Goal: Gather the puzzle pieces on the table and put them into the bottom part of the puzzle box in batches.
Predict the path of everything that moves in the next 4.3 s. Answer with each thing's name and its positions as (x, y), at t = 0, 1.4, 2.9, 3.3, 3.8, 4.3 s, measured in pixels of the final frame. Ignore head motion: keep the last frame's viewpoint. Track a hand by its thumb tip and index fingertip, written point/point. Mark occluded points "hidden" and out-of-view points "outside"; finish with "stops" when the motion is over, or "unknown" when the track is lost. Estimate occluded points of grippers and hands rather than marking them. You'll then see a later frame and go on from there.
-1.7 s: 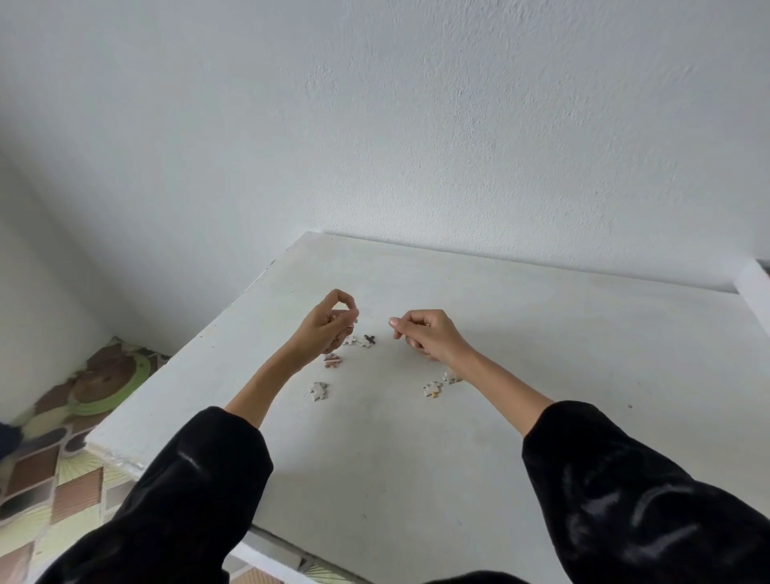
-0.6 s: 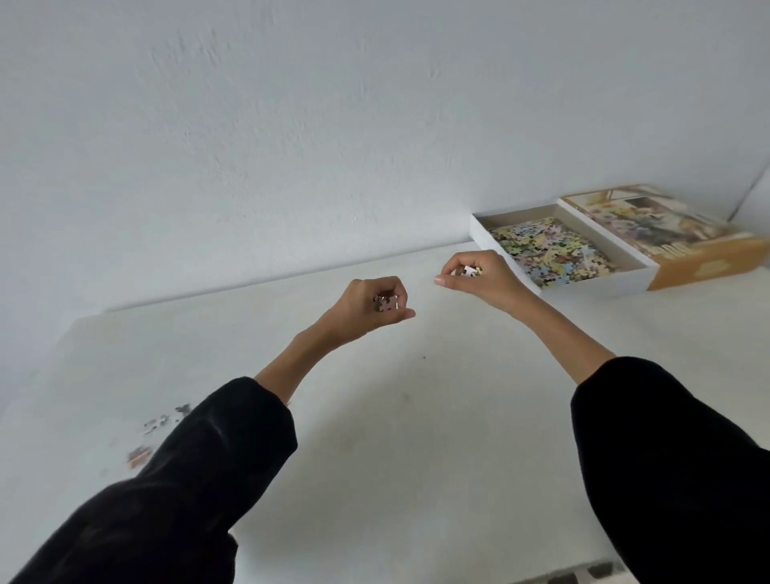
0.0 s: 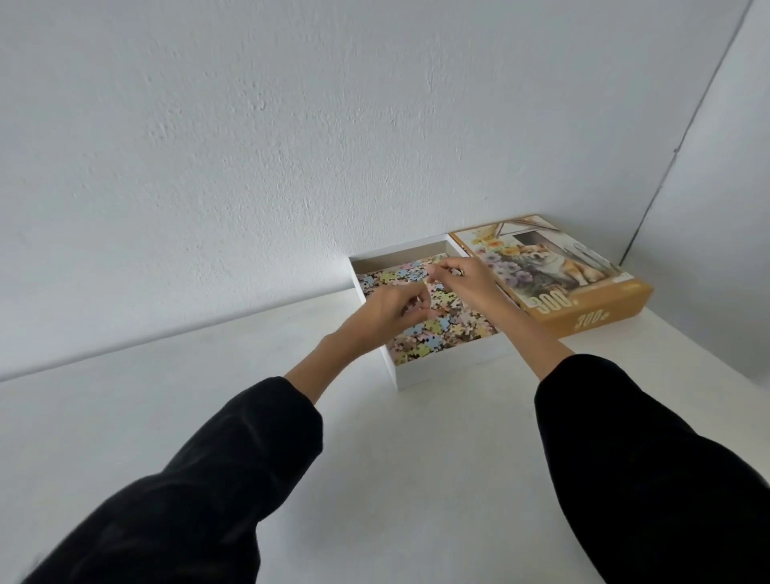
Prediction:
handful of puzzle pieces: hidden hidden outside (14, 573) (50, 548) (34, 562)
left hand: (435, 314)/(423, 315) (228, 423)/(239, 423) outside outside outside outside
right hand: (425, 267)/(425, 282) (268, 345)/(263, 352) outside (8, 568)/(16, 556) outside/(54, 534) (21, 566)/(29, 566)

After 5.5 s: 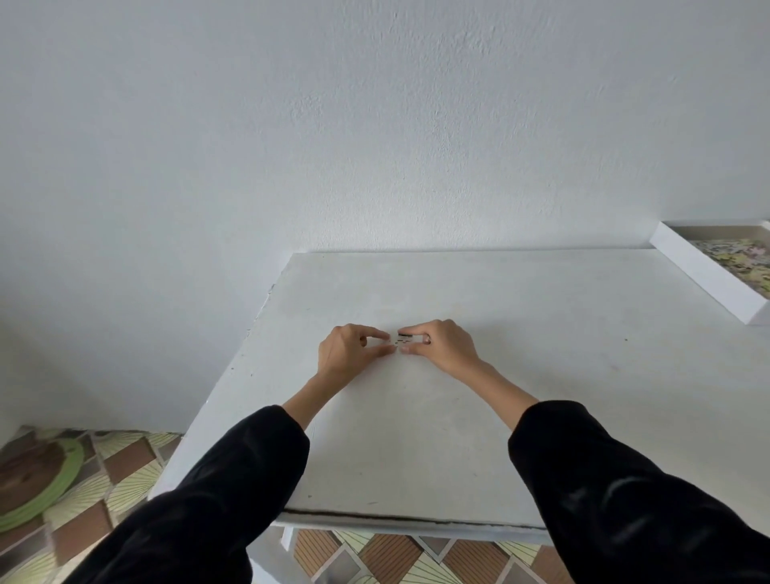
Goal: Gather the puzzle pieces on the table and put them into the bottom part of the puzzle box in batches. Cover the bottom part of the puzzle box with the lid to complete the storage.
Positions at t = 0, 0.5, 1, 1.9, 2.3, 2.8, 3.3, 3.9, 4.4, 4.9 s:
white puzzle box bottom: (728, 267) (728, 267) (728, 267) (728, 267) (728, 267) (728, 267) (736, 282) (695, 283) (615, 322) (594, 354)
handful of puzzle pieces: (371, 342) (374, 335) (403, 336) (715, 295) (754, 250) hidden hidden hidden hidden hidden
handful of puzzle pieces: (417, 338) (424, 338) (501, 333) outside outside hidden hidden hidden hidden hidden
left hand: (393, 340)/(386, 334) (375, 334)/(370, 333) (427, 344)/(409, 350) (741, 312)/(728, 308) outside/(760, 262) (768, 264)/(752, 241) (690, 272)/(689, 246) (672, 269)/(654, 247) (588, 307)/(578, 278) (565, 342)/(554, 307)
right hand: (399, 345)/(400, 328) (419, 349)/(417, 343) (472, 333)/(484, 343) outside outside outside outside outside/(741, 256) (699, 313)/(670, 291) (661, 347)/(647, 318)

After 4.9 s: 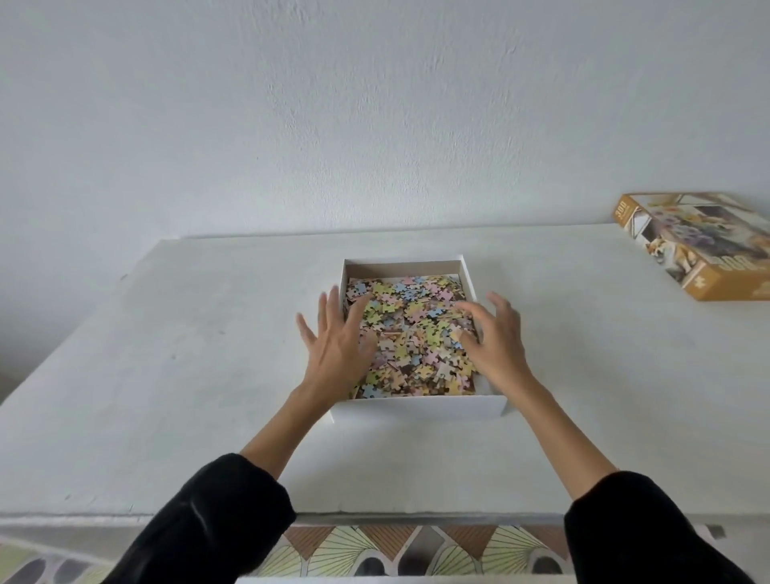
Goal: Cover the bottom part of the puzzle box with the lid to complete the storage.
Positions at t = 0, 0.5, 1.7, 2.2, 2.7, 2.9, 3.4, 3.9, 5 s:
orange puzzle box lid with dog picture: (704, 241) (704, 241) (704, 241) (704, 241) (704, 241) (704, 241) (706, 251) (695, 256) (484, 244)
left hand: (368, 328)/(364, 293) (406, 311)/(403, 287) (398, 305)/(393, 280) (400, 286)/(396, 274) (511, 248)/(509, 237) (578, 237)/(572, 224) (688, 235)/(675, 222) (711, 239)/(680, 222) (449, 226)/(434, 204)
right hand: (460, 329)/(452, 301) (438, 310)/(421, 287) (439, 308)/(430, 279) (439, 275)/(432, 265) (573, 245)/(558, 236) (640, 236)/(628, 223) (750, 242)/(739, 226) (758, 238)/(767, 228) (525, 239)/(541, 211)

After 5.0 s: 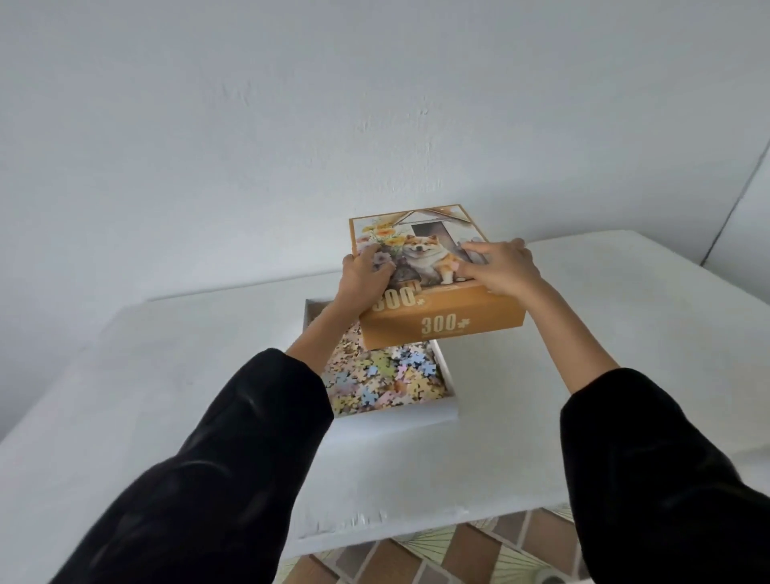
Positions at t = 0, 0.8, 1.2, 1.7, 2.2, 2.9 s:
white puzzle box bottom: (380, 373) (380, 373) (380, 373) hidden hidden (362, 308)
orange puzzle box lid with dog picture: (427, 271) (369, 333) (371, 347) (371, 357) (368, 352) (358, 292)
left hand: (388, 258)/(375, 241) (326, 327)/(318, 307) (332, 338)/(321, 317) (333, 350)/(322, 332) (353, 360)/(342, 337) (345, 296)/(339, 282)
right hand: (451, 261)/(463, 237) (389, 335)/(402, 303) (393, 345)/(407, 316) (397, 356)/(406, 328) (397, 358)/(393, 337) (384, 295)/(379, 283)

